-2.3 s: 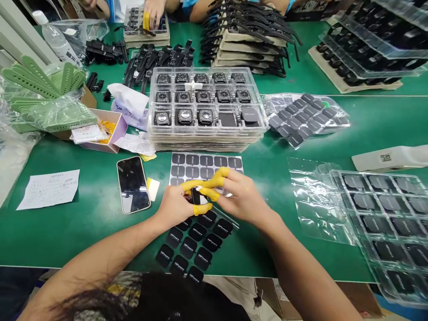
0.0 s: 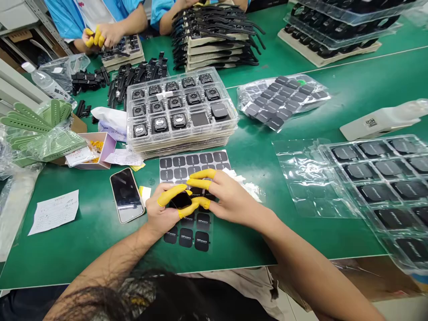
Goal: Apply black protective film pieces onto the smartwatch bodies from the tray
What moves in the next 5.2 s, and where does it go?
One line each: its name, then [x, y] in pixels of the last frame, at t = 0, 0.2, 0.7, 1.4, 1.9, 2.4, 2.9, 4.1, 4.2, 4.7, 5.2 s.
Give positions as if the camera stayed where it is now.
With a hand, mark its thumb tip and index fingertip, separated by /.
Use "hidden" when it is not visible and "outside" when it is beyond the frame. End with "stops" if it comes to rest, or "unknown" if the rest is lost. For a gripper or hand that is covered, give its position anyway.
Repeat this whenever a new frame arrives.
smartwatch body: [181, 201] [173, 194] [177, 198] [179, 190] [180, 187] [193, 197] [192, 197] [190, 197] [189, 196] [191, 199] [201, 117]
clear sheet of black film pieces: [189, 221] [192, 211] [200, 208] [198, 215] [191, 224] [187, 237] stops
black film piece: hidden hidden [212, 183] [205, 185] [227, 183] [185, 197] [185, 196] [187, 196] [185, 194] [188, 199] hidden
left hand: [195, 204]/[184, 189] [193, 202]/[180, 184] [196, 214]/[187, 188] [193, 196]/[182, 178] [194, 194]/[183, 177] [198, 205]/[196, 185] [197, 204]/[196, 186] [200, 205]/[197, 187] [200, 204]/[197, 187] [189, 192]/[195, 186] [187, 187]/[190, 178]
right hand: [198, 196]/[188, 185] [203, 188]/[197, 174] [210, 172]/[207, 165] [200, 179]/[204, 174] [216, 182]/[224, 181] [185, 192]/[192, 186] [188, 193]/[192, 187] [182, 194]/[189, 179] [183, 189]/[189, 177] [183, 191]/[185, 180] [189, 112]/[195, 110]

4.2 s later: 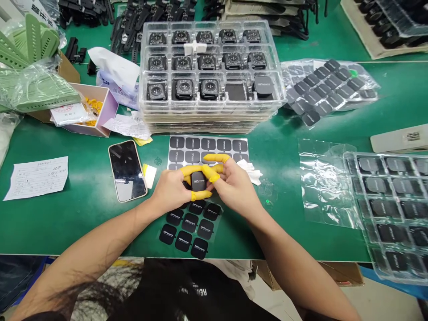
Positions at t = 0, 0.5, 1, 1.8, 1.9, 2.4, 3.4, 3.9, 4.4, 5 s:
smartwatch body: [198, 182] [201, 186] [233, 89] [235, 89] stops
smartwatch body: [209, 88] [209, 88] [209, 88] [206, 89] [225, 77] [193, 181] [189, 176] [182, 182] [188, 183] [194, 182]
small white wiping cloth: [249, 171] [249, 171] [249, 171] [249, 171] [249, 171] [249, 171] [241, 167] [216, 177] [187, 189] [243, 169]
black film piece: [198, 181] [202, 186] hidden hidden hidden [238, 87] stops
left hand: [209, 193]/[207, 174] [200, 178]/[206, 172] [200, 172]/[203, 162] [199, 171]/[201, 164] [201, 173]/[200, 163] [197, 192]/[195, 159] [201, 187]/[193, 167] [199, 189]/[198, 173] [200, 193]/[203, 174] [206, 190]/[203, 172]
right hand: [197, 174]/[202, 161] [196, 177]/[197, 164] [223, 77]/[229, 75] [203, 100]/[211, 85] [205, 105]/[217, 91] [193, 179]/[194, 175] [258, 168]/[245, 166] [199, 185]/[196, 185] [202, 179]/[194, 184] [231, 172]/[226, 159]

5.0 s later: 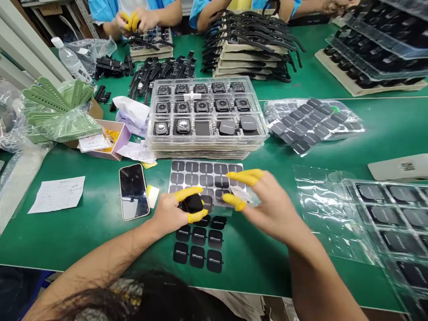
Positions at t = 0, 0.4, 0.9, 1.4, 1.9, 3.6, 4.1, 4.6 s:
smartwatch body: [193, 203] [193, 205] [189, 193] [201, 210] [201, 208] hidden [221, 163] [185, 127]
clear sheet of black film pieces: [199, 239] [211, 232] [212, 238] [193, 253] stops
black film piece: hidden hidden [269, 209] [200, 209] [201, 207] hidden [221, 162] hidden
left hand: [206, 212]/[203, 194] [206, 213]/[203, 195] [204, 204]/[196, 183] [205, 219]/[209, 198] [208, 218]/[212, 201] unknown
right hand: [227, 196]/[224, 183] [215, 197]/[211, 194] [247, 203]/[250, 200] [198, 207]/[205, 201] [199, 205]/[205, 201] unknown

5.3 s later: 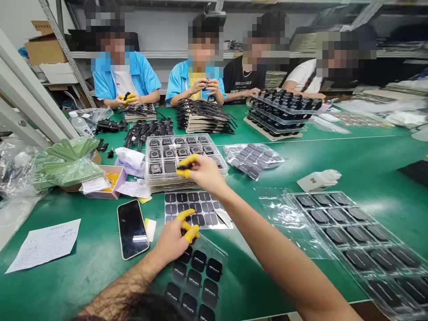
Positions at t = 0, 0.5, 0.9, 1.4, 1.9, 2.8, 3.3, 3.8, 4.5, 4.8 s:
smartwatch body: [183, 167] [188, 231] [186, 230] [187, 230] [190, 229] [188, 233] [184, 230] [189, 231] [197, 240] [198, 241]
small white wiping cloth: [225, 218] [225, 218] [225, 218] [225, 218] [225, 218] [199, 226] [180, 230] [211, 207] stops
clear sheet of black film pieces: [195, 281] [195, 281] [195, 281] [195, 281] [195, 281] [195, 281] [195, 281] [195, 281] [217, 249] [214, 257]
left hand: [198, 228]/[197, 214] [200, 241]/[192, 206] [198, 238]/[189, 208] [195, 237]/[194, 214] [199, 236]/[196, 221] [198, 241]/[198, 225] [199, 237]/[196, 218] [202, 239]/[195, 220] [207, 245]/[204, 230] [213, 252]/[208, 232]
right hand: [177, 175]/[179, 169] [191, 228]/[186, 224] [192, 226]/[189, 225] [194, 226]/[189, 228] [259, 220]/[261, 218] [193, 226]/[189, 227] [193, 221]/[190, 222] [206, 223]/[195, 216] [212, 217]/[203, 217] [210, 217]/[203, 219]

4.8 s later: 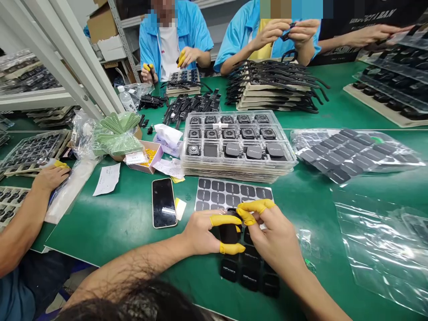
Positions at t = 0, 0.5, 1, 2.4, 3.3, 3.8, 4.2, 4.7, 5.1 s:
smartwatch body: [229, 233] [226, 227] hidden [225, 228] [223, 224] [233, 200] [223, 173] [213, 148] [213, 148]
clear sheet of black film pieces: [249, 259] [242, 260] [247, 264] [237, 249] [234, 246] stops
black film piece: [234, 213] [235, 212] [229, 213] [227, 227] [223, 223] [233, 199] hidden hidden hidden
left hand: [246, 250]/[244, 228] [245, 264]/[241, 222] unknown
right hand: [250, 213]/[241, 213] [249, 212]/[241, 212] [244, 212]/[238, 212] [226, 223]/[231, 218] [229, 217]/[230, 205] [230, 194]/[234, 188] [208, 144]/[214, 130] unknown

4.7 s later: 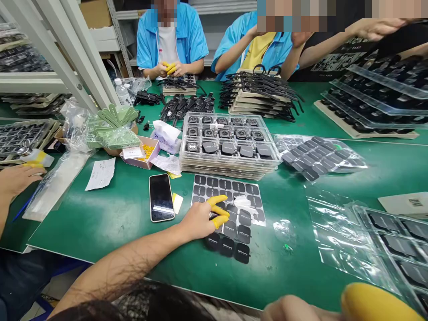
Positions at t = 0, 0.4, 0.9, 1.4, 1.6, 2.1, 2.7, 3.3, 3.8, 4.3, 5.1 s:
smartwatch body: [192, 147] [192, 147] [192, 146] [218, 212] [216, 214] [216, 214] [216, 214] [213, 215] stops
small white wiping cloth: [243, 203] [243, 203] [243, 203] [243, 203] [243, 203] [243, 203] [237, 199] [213, 217] [234, 209] [226, 212] [212, 217]
left hand: [226, 221]/[228, 200] [221, 217]/[234, 206] [227, 223]/[232, 205] [232, 229]/[221, 192] [227, 227]/[221, 192] [227, 225]/[224, 205] [232, 231]/[229, 209] [226, 228]/[228, 210] stops

